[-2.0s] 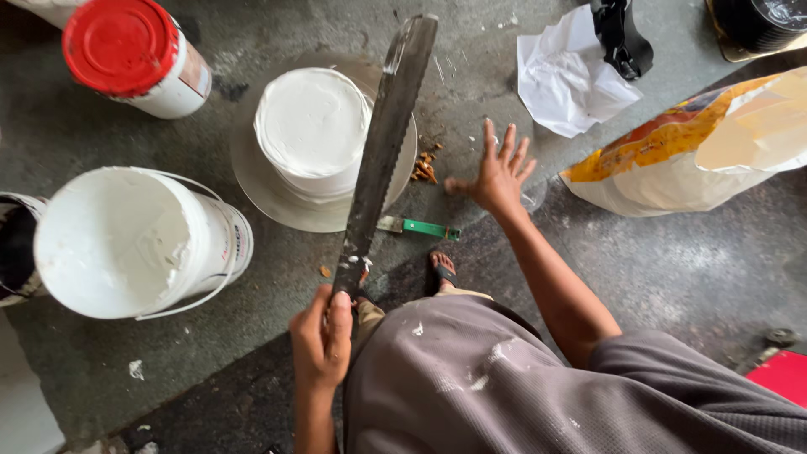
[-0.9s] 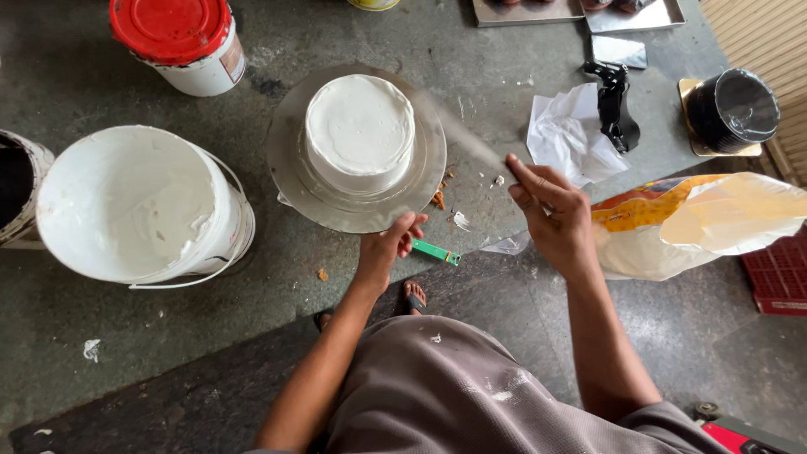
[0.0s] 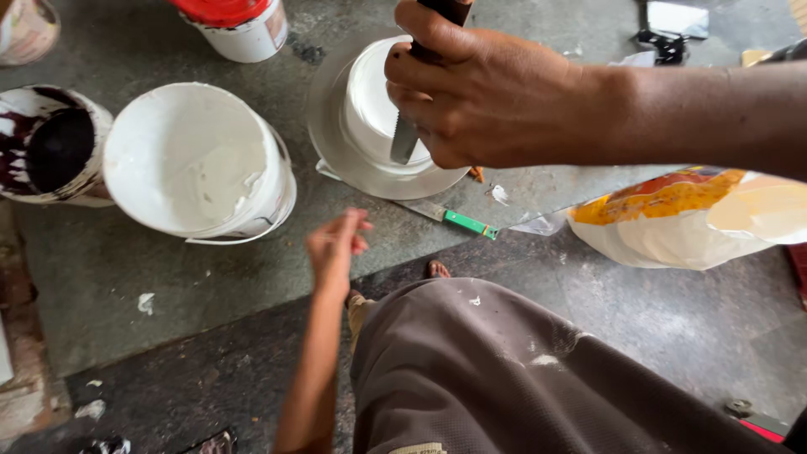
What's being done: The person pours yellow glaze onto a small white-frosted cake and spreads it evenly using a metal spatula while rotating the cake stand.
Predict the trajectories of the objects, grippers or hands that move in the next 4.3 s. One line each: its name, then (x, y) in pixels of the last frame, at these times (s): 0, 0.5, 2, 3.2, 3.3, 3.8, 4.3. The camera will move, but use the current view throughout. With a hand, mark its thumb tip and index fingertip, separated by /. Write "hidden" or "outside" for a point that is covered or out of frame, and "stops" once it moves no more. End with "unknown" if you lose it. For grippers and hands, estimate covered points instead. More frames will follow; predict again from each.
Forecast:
serrated knife with wooden handle: (422, 63) (423, 74) hidden (437, 57) (434, 56) (442, 54) (452, 48)
round metal cake turntable: (393, 119) (412, 119) (407, 113) stops
small white-frosted cake: (401, 97) (420, 100) (413, 97) (417, 92) (417, 89) stops
left hand: (346, 213)/(358, 215) (365, 225)/(376, 227) (443, 195)/(449, 200) (339, 159)/(352, 163) (339, 165)/(363, 165) (394, 184)/(403, 182) (398, 199)/(402, 203)
right hand: (465, 119)/(452, 90) (479, 104)/(475, 93) unknown

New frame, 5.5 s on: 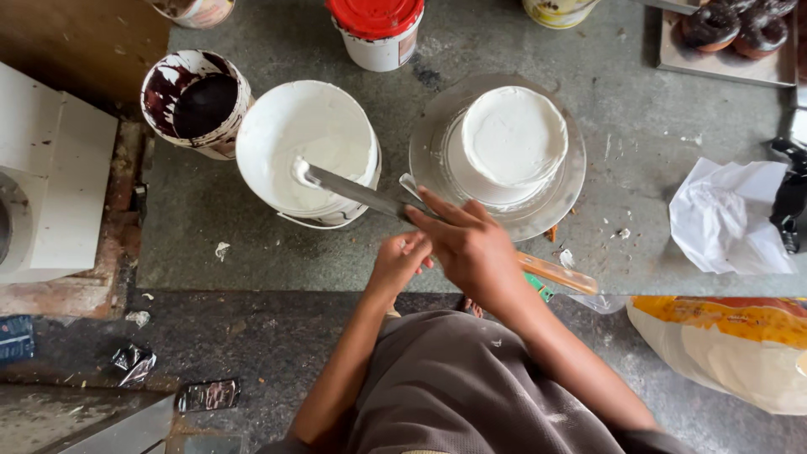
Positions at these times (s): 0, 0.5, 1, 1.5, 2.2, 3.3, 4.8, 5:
serrated knife with wooden handle: (441, 227) (497, 272) (414, 245) (638, 279) (576, 209) stops
metal spatula with green handle: (485, 255) (485, 255) (485, 255) (485, 255) (485, 255) (628, 268) (579, 194) (581, 195)
left hand: (430, 239)/(435, 248) (429, 243)/(435, 247) (429, 253)/(436, 254) (431, 250)/(436, 253) (406, 224)/(406, 227) (395, 189)/(404, 201) (494, 258)/(485, 263) (468, 222)/(475, 241)
right hand: (433, 239)/(412, 208) (474, 272)/(450, 237) (427, 247)/(421, 233) (630, 293)/(630, 280) (496, 261)/(499, 238) (583, 294)/(600, 288) (571, 221)/(555, 210) (558, 215)/(559, 200)

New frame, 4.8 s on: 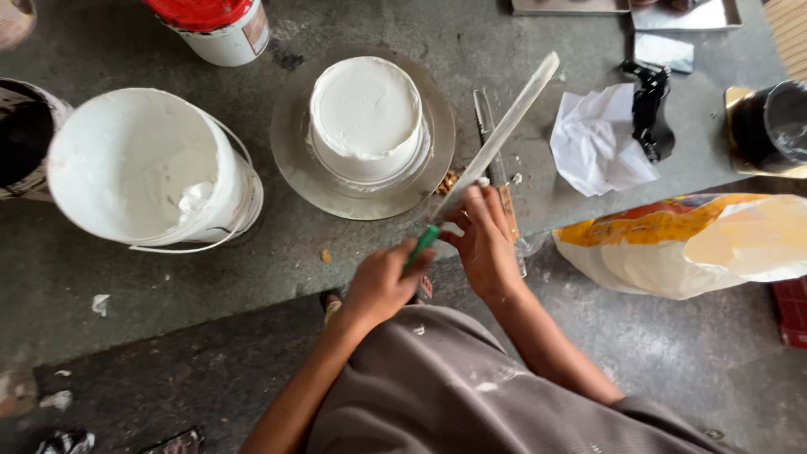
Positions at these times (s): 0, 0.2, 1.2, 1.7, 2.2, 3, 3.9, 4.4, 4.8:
metal spatula with green handle: (477, 168) (472, 172) (458, 183) (353, 190) (230, 185) (173, 138) (446, 163) (420, 160) (304, 102)
round metal cake turntable: (363, 136) (363, 136) (363, 136) (363, 136) (363, 136) (363, 136) (349, 137) (355, 131) (338, 132)
small white-frosted cake: (366, 115) (366, 115) (366, 115) (366, 115) (366, 115) (366, 115) (347, 118) (356, 113) (339, 114)
left hand: (418, 249)/(413, 256) (384, 219)/(399, 235) (333, 214)/(343, 230) (325, 251)/(363, 266) (233, 282)/(261, 315) (200, 267)/(237, 284) (309, 198)/(309, 214) (332, 205)/(333, 218) (336, 227)/(363, 235)
right hand: (479, 194)/(463, 187) (464, 193)/(462, 177) (467, 209)/(467, 199) (361, 225)/(371, 176) (215, 149)/(200, 144) (192, 236)/(209, 184) (446, 196)/(450, 188) (429, 193)/(432, 186) (344, 169)/(357, 120)

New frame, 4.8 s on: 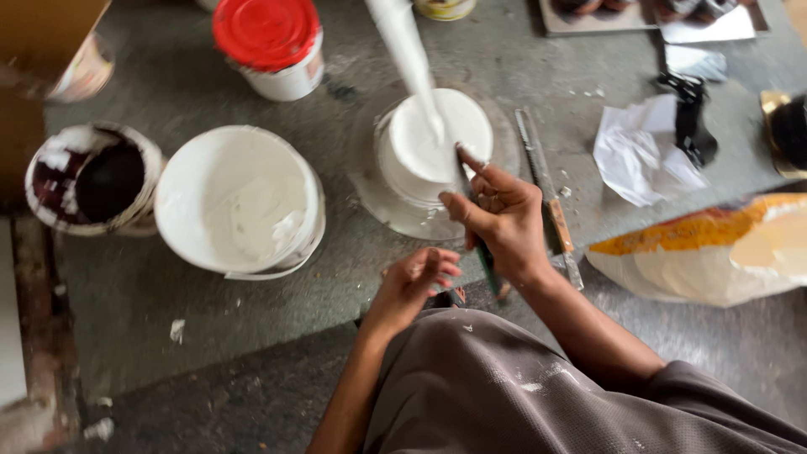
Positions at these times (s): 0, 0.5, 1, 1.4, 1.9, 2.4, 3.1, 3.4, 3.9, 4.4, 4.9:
metal spatula with green handle: (448, 145) (344, 241) (335, 179) (510, 185) (547, 189) (494, 201) (409, 151) (353, 244) (361, 184) (532, 169) (547, 180)
left hand: (436, 254)/(451, 260) (307, 344)/(337, 359) (360, 284)/(367, 269) (396, 227)/(412, 245) (390, 231)/(393, 239) (388, 226)/(393, 242) (397, 261)/(413, 300) (339, 343)/(361, 365) (372, 280)/(379, 280) (407, 230)/(420, 250) (411, 237)/(411, 256)
right hand: (451, 200)/(458, 154) (352, 106)/(327, 92) (346, 260)/(358, 208) (514, 227)/(524, 208) (546, 214)/(547, 208) (502, 221)/(498, 213) (411, 181)/(393, 174) (392, 92)/(358, 88) (361, 243)/(356, 207) (534, 208)/(543, 193) (542, 201)/(545, 196)

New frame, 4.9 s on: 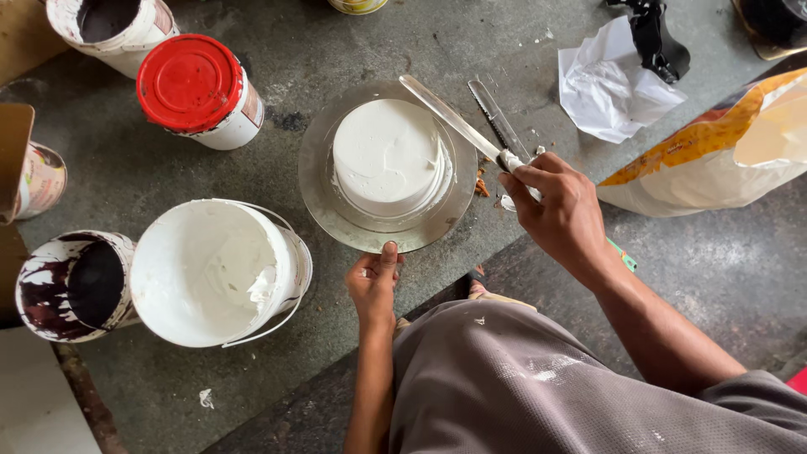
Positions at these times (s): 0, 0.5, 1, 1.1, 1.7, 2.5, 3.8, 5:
metal spatula with green handle: (504, 159) (450, 196) (309, 228) (290, 229) (234, 382) (466, 141) (445, 183) (312, 200)
round metal cake turntable: (387, 168) (387, 169) (375, 185) (375, 185) (375, 185) (379, 165) (390, 154) (397, 169)
small white-frosted cake: (386, 155) (389, 156) (366, 175) (366, 175) (366, 175) (380, 154) (391, 139) (392, 151)
left hand: (390, 247)/(398, 262) (393, 246)/(399, 263) (400, 288)/(422, 276) (360, 309)/(399, 309) (322, 412)/(360, 397) (375, 239)/(391, 256) (391, 237)/(400, 254) (340, 325)/(366, 323)
right hand: (504, 182)/(507, 175) (454, 213)/(454, 207) (358, 271)/(342, 241) (315, 274)/(307, 272) (263, 284)/(264, 301) (478, 176)/(484, 152) (449, 202)/(452, 194) (298, 237)/(287, 229)

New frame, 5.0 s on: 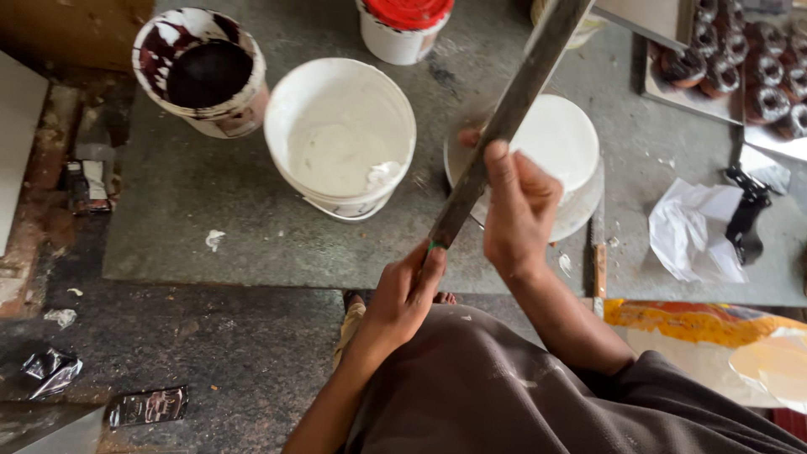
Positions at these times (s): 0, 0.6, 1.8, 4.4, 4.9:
metal spatula with green handle: (498, 135) (277, 147) (359, 185) hidden hidden
left hand: (441, 251)/(448, 268) (281, 258)/(304, 277) (381, 293)/(398, 303) unknown
right hand: (498, 149)/(478, 140) (455, 128)/(436, 132) (425, 229)/(416, 196) unknown

